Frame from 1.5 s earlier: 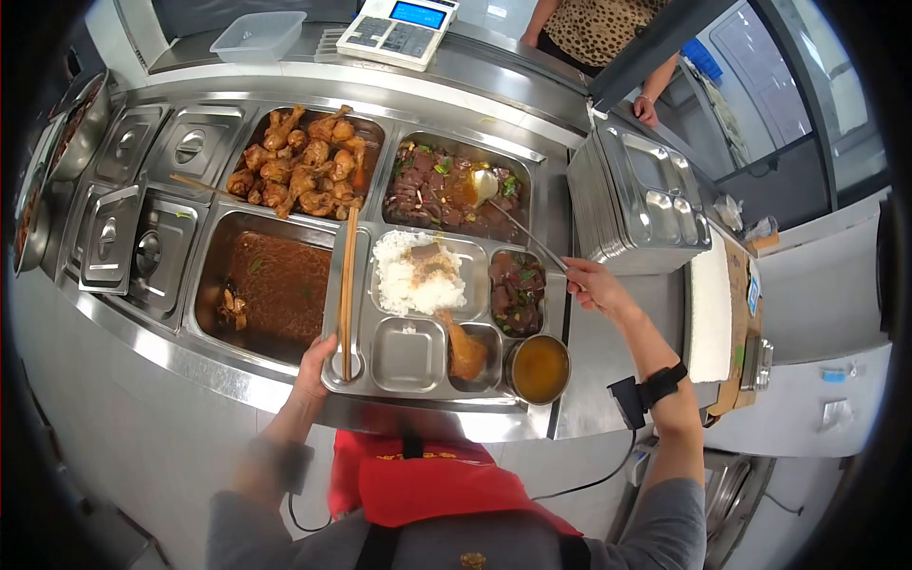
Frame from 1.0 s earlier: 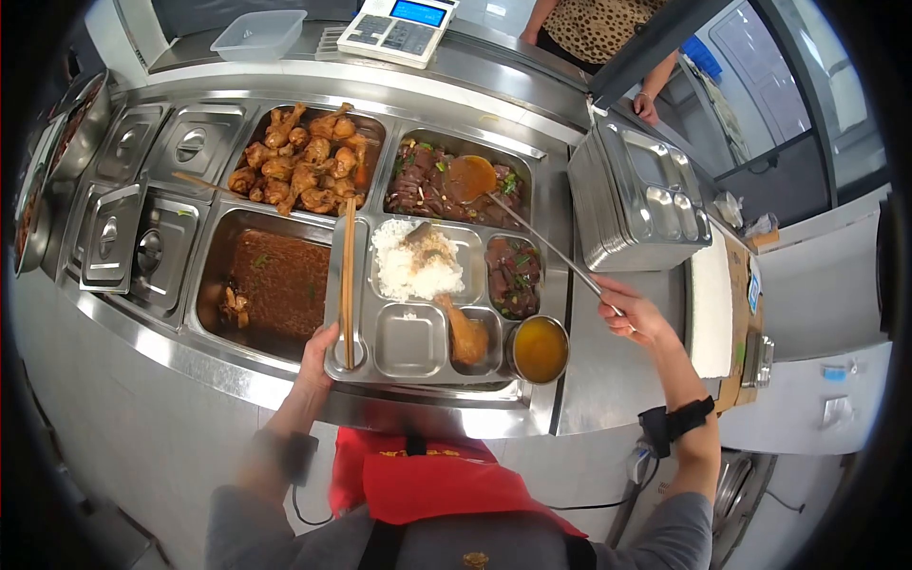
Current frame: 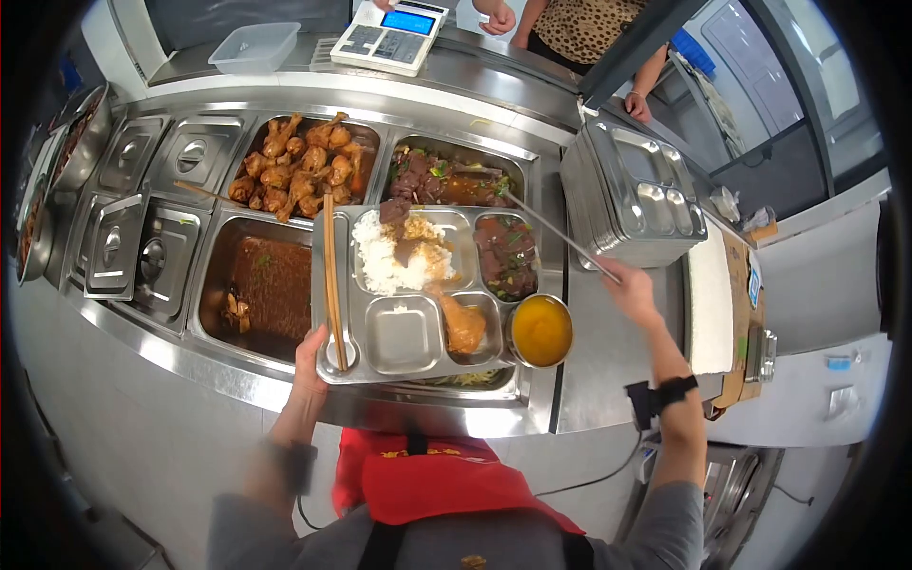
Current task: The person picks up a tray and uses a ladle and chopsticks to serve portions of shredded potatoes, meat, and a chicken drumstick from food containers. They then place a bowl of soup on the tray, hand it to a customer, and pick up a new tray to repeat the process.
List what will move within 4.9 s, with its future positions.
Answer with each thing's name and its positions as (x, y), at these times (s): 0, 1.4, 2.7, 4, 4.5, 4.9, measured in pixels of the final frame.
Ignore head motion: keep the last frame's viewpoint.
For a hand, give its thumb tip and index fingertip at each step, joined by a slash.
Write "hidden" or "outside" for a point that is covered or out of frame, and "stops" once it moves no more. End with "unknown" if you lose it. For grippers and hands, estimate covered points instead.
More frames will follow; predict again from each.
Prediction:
steel compartment tray with rice meal and soup bowl: (428, 292) (476, 128) outside outside hidden hidden
long steel ladle: (539, 221) (531, 253) stops
steel compartment tray: (644, 181) (644, 181) (647, 182) (664, 228) (498, 190) (495, 309)
left hand: (321, 324)/(336, 320) (330, 133)/(347, 133) (474, 275)/(483, 272) (669, 225)/(665, 220) (468, 389)/(457, 388) (462, 508)/(465, 509)
right hand: (609, 278)/(600, 259) (619, 152)/(577, 160) (663, 237)/(661, 209) (708, 281)/(709, 270) (673, 154)/(680, 135) (648, 149)/(652, 150)

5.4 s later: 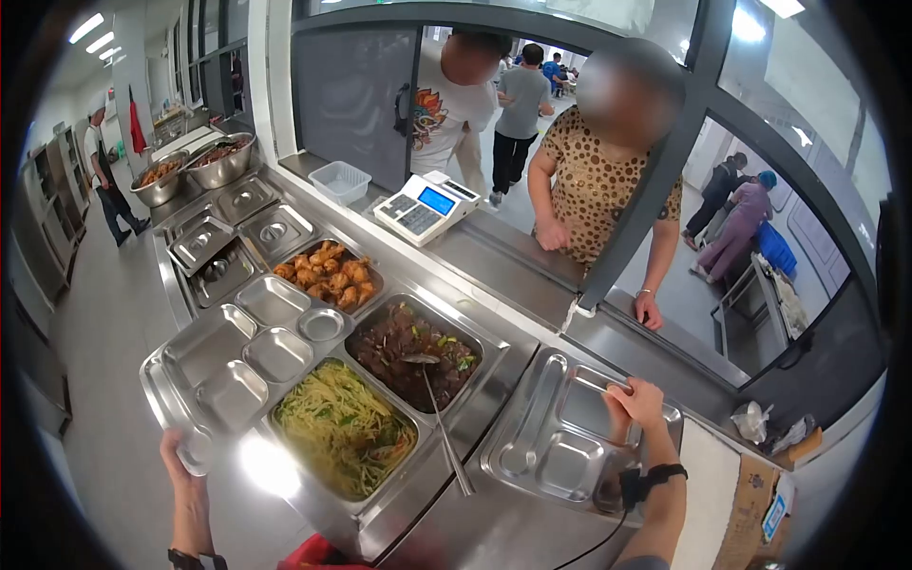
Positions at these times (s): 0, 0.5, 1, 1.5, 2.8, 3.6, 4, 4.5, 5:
long steel ladle: (439, 416) (439, 416) (439, 416) (430, 407) (366, 431) hidden hidden (362, 446) (377, 495)
steel compartment tray: (242, 359) (190, 392) (181, 351) (167, 363) (167, 383) hidden hidden (192, 413) (198, 416)
left hand: (178, 427)/(180, 426) (149, 450)/(153, 442) (142, 394)/(143, 394) (131, 401)/(132, 403) (123, 413)/(133, 412) unknown
right hand: (614, 389)/(630, 394) (615, 409)/(626, 387) (429, 493)/(441, 506) (436, 472)/(440, 445) (390, 504)/(386, 483) unknown

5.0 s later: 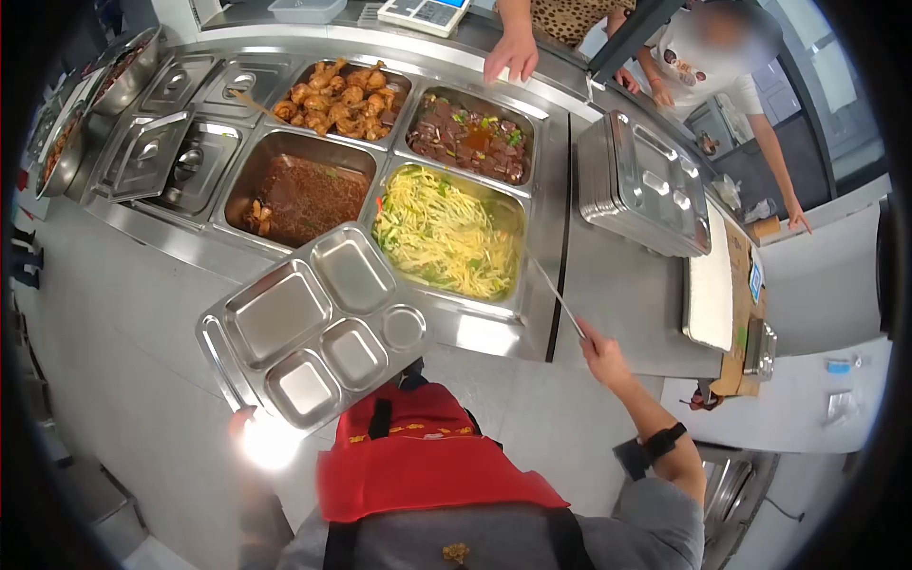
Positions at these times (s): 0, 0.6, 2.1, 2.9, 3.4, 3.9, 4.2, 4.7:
long steel ladle: (542, 274) (532, 324) (522, 188) (540, 183) (511, 162) (508, 249) (502, 249) hidden
steel compartment tray: (311, 328) (311, 320) (361, 198) (398, 179) (391, 197) (293, 243) (255, 254) (207, 245)
left hand: (247, 413)/(255, 409) (247, 393)/(255, 389) (293, 261)/(302, 261) (331, 211)/(337, 211) (308, 243)/(316, 244) (232, 330)/(242, 325) (211, 341)/(222, 336) (162, 324)/(170, 322)
right hand: (584, 344)/(578, 323) (553, 361)/(547, 341) (543, 209)/(532, 202) (571, 237)/(561, 221) (570, 271)/(563, 246) (554, 324)/(550, 299) (544, 318)/(542, 290) (250, 109)/(259, 81)

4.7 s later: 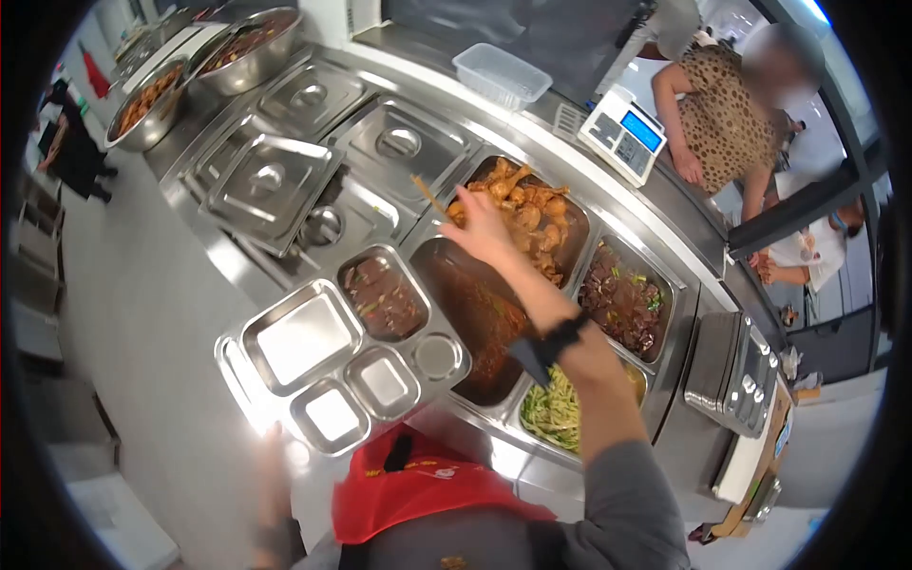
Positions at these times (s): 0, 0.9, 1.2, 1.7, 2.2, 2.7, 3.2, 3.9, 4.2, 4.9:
steel compartment tray: (342, 349) (422, 260) (434, 268) (436, 256) (466, 251) (431, 270) (407, 288) (418, 275) (452, 233) (604, 239)
wooden serving chopsticks: (432, 199) (601, 230) (593, 217) (595, 214) (590, 250) (634, 215) (597, 212) (621, 244) (579, 398) (610, 440)
braised chicken drumstick: hidden hidden hidden (554, 188) (519, 254) (475, 284) (449, 307) (460, 289) (504, 239) (645, 244)
left hand: (275, 426)/(281, 419) (337, 324)/(342, 324) (351, 326)/(358, 324) (363, 309)/(374, 309) (389, 298)/(399, 298) (351, 335)/(358, 333) (331, 360)/(338, 358) (333, 336)/(340, 333) (353, 284)/(365, 285) (507, 250)/(519, 251)
right hand: (446, 229)/(461, 191) (638, 240)/(629, 240) (614, 221)/(606, 221) (624, 224)/(621, 228) (626, 242)/(621, 250) (659, 209)/(648, 212) (608, 200)/(601, 204) (635, 246)/(627, 251) (593, 390)/(586, 393) (600, 453)/(609, 451)

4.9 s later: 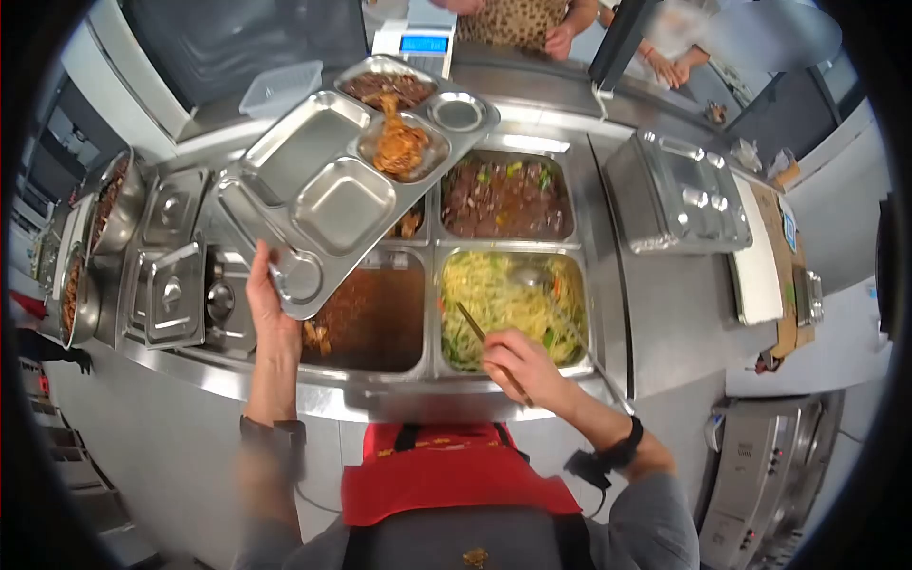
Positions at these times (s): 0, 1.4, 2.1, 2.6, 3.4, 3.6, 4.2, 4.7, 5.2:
long steel ladle: (577, 342) (577, 342) (577, 342) (577, 342) (595, 322) (571, 242) (569, 252) (587, 272) (572, 241)
steel compartment tray: (349, 171) (504, 100) (472, 141) (501, 147) (419, 257) (378, 278) (396, 287) (449, 242) (469, 193)
wooden serving chopsticks: (492, 349) (639, 246) (605, 229) (588, 229) stops
braised chicken drumstick: (398, 144) (556, 87) (520, 110) (543, 115) (450, 249) (406, 273) (437, 276) hidden hidden
left hand: (259, 242)/(278, 235) (424, 163)/(430, 159) (385, 221)/(403, 218) (416, 204)/(427, 202) (354, 345)/(367, 336) (329, 373)/(340, 361) (347, 367)/(358, 361) (395, 294)/(407, 286) (400, 230)/(417, 224)
right hand: (487, 368)/(491, 362) (657, 244)/(648, 248) (618, 220)/(612, 229) (600, 223)/(598, 230) (637, 378)/(631, 350) (617, 307)/(612, 283) (601, 285)/(591, 270) (653, 326)/(635, 303) (639, 350)/(631, 321)

